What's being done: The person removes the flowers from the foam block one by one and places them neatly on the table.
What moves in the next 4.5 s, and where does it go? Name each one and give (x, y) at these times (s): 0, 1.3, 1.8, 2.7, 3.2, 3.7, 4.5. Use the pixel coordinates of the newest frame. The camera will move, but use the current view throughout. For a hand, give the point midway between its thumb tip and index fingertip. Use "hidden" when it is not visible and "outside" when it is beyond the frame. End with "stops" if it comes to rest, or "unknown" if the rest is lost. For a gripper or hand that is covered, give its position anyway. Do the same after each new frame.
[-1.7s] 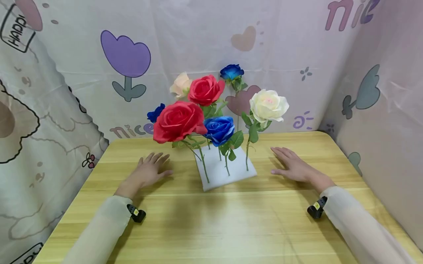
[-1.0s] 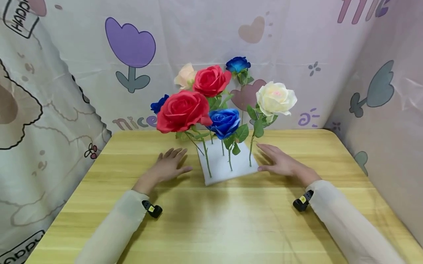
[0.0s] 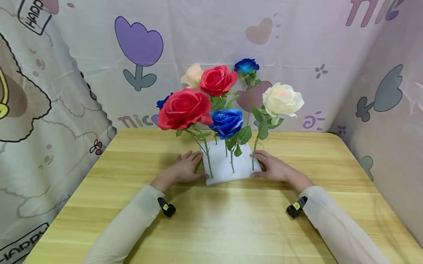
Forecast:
white foam block: (229, 163) (229, 175) stops
small dark blue rose: (163, 102) hidden hidden hidden hidden (176, 100) (166, 97)
large red rose: (192, 127) (181, 139) stops
large blue rose: (229, 138) (225, 153) stops
left hand: (201, 165) (199, 178) (196, 180) (197, 158) (199, 158) (200, 156) (188, 154)
right hand: (247, 166) (248, 183) (246, 186) (246, 186) unknown

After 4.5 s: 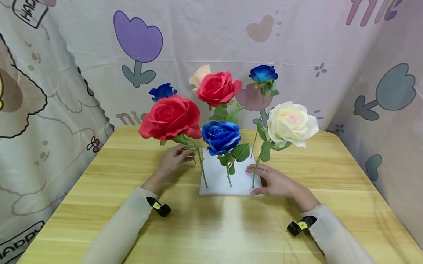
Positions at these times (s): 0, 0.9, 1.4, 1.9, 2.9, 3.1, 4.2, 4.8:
small dark blue rose: (165, 94) (176, 149) (181, 156) (187, 160) (192, 166) (195, 167) stops
left hand: (187, 152) (175, 163) (177, 173) (182, 180) (187, 187) (188, 188) (191, 189) (198, 181)

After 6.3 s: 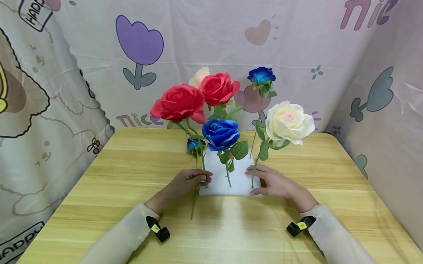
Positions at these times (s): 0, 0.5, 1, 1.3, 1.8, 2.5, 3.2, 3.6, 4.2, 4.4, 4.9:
large red rose: (188, 127) (189, 128) (184, 124) (177, 121) (163, 121) (159, 119) (166, 131) (168, 139) (175, 152) (178, 156) (180, 164)
left hand: (204, 179) (203, 180) (202, 177) (199, 173) (192, 169) (177, 170) (169, 180) (167, 186) (169, 195) (169, 197) (170, 203)

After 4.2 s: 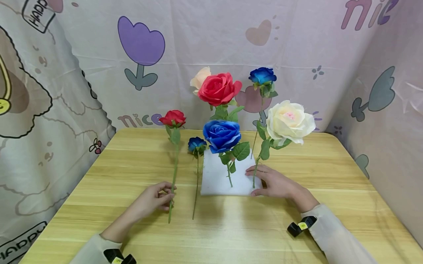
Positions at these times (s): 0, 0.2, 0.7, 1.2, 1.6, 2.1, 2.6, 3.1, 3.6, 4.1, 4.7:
large red rose: (176, 153) (179, 156) (181, 164) (180, 172) (182, 175) stops
left hand: (170, 195) (171, 197) (171, 203) (170, 205) (172, 204) (173, 204) (172, 199) (180, 192) (193, 188) (204, 183) (215, 180)

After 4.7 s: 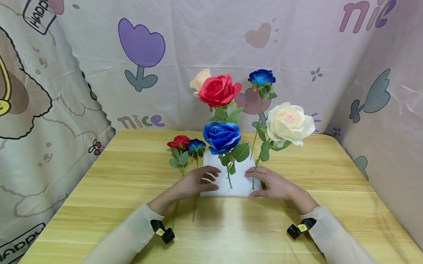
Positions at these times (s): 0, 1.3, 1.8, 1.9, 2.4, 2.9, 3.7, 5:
large blue rose: (225, 152) (225, 152) (225, 152) (226, 152) (232, 150) (237, 148) (238, 150) (240, 154)
left hand: (215, 181) (223, 182) (225, 181) (225, 182) (227, 183) stops

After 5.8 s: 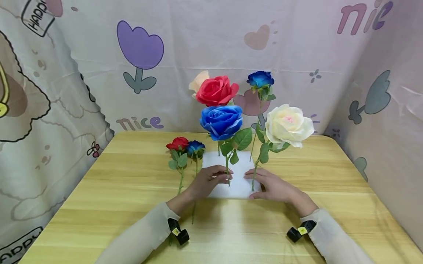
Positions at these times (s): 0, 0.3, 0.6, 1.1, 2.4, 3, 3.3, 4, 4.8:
large blue rose: (224, 142) (222, 143) (218, 146) (206, 149) (172, 144) (160, 147) (156, 149) (149, 155) (155, 166)
left hand: (226, 177) (222, 178) (217, 181) (205, 186) (172, 183) (158, 185) (151, 185) (140, 187) (140, 194)

